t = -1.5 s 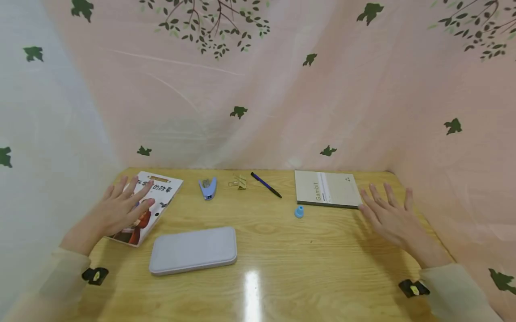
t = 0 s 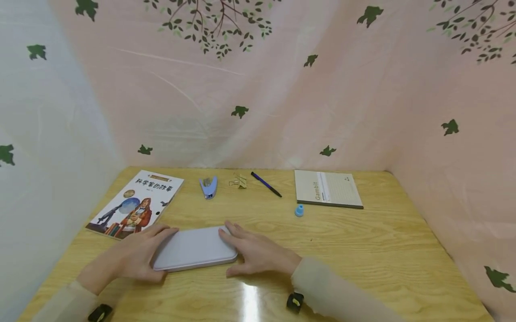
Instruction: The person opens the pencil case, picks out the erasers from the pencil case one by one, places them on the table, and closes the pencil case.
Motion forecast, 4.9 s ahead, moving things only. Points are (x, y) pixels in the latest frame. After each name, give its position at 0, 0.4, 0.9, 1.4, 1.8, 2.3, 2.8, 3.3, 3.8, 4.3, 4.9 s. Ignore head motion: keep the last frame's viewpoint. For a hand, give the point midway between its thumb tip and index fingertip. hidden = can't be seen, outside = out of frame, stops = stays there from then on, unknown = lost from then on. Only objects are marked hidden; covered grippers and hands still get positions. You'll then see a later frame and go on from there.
pale lavender pencil case: (195, 248) (196, 246) (196, 246) (196, 246) (196, 246) (196, 245) (196, 240) (197, 234) stops
left hand: (175, 250) (175, 248) (176, 249) (175, 249) (175, 248) (168, 235) (163, 234) (167, 233) stops
right hand: (223, 250) (224, 245) (224, 245) (224, 245) (224, 243) (227, 222) (232, 210) (235, 209) (237, 226) (229, 234) (227, 237)

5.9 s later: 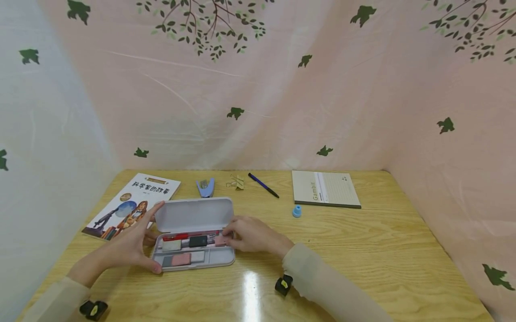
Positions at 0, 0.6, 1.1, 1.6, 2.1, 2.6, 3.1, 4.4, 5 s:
pink eraser: (222, 241) (225, 243) (249, 237) (279, 233) (286, 234) stops
right hand: (225, 240) (229, 244) (254, 238) (284, 234) (291, 234) (289, 233) (279, 226) (206, 243) (202, 243)

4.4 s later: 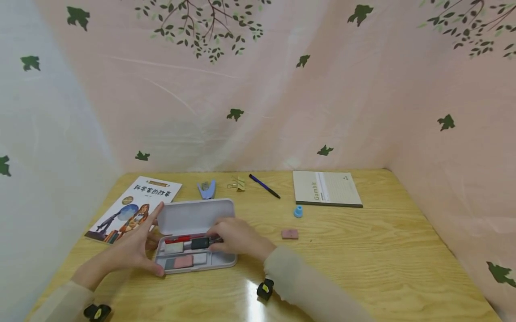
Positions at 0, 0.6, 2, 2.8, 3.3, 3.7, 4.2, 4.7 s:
black eraser: (200, 243) (200, 243) (209, 243) (292, 220) (315, 232) stops
right hand: (208, 244) (204, 244) (216, 241) (298, 220) (321, 229) (322, 228) (322, 227) (313, 225)

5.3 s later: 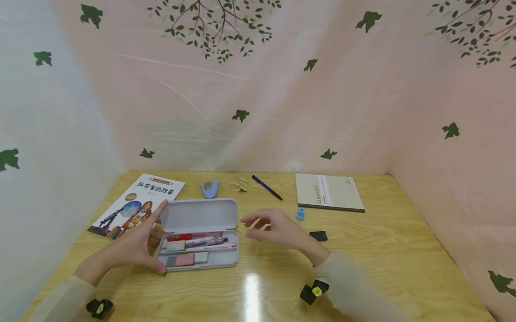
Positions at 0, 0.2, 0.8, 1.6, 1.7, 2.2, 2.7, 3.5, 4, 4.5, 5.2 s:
light grey eraser: (176, 245) (176, 245) (176, 245) (176, 245) (176, 245) (173, 246) (175, 244) (217, 257) (260, 240) (315, 227) (340, 233)
right hand: (244, 228) (221, 233) (187, 242) (182, 242) (183, 243) (178, 245) (180, 241) (223, 252) (269, 237) (322, 226) (346, 228)

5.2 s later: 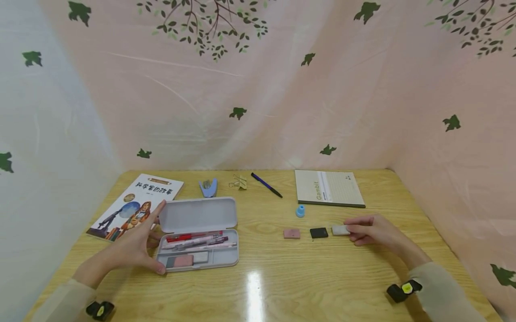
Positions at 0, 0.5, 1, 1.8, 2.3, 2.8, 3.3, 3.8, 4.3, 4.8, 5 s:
pink eraser: (184, 260) (184, 260) (184, 260) (184, 260) (184, 260) (184, 260) (183, 262) (182, 262) (186, 261) (204, 259) (217, 256)
right hand: (346, 225) (348, 224) (348, 221) (250, 226) (203, 252) (190, 260) (188, 259) (181, 261) (184, 261) (207, 257) (223, 253)

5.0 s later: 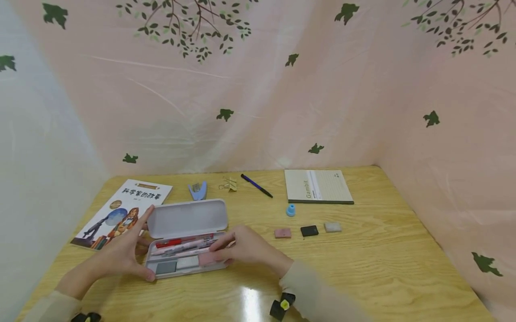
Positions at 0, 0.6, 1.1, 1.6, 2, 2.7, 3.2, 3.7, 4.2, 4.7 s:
pink eraser: (207, 259) (257, 256) (281, 253) (285, 252) stops
right hand: (213, 256) (262, 252) (287, 249) (292, 248) (293, 247) (273, 242) (209, 258) (190, 267) (192, 264) (192, 262)

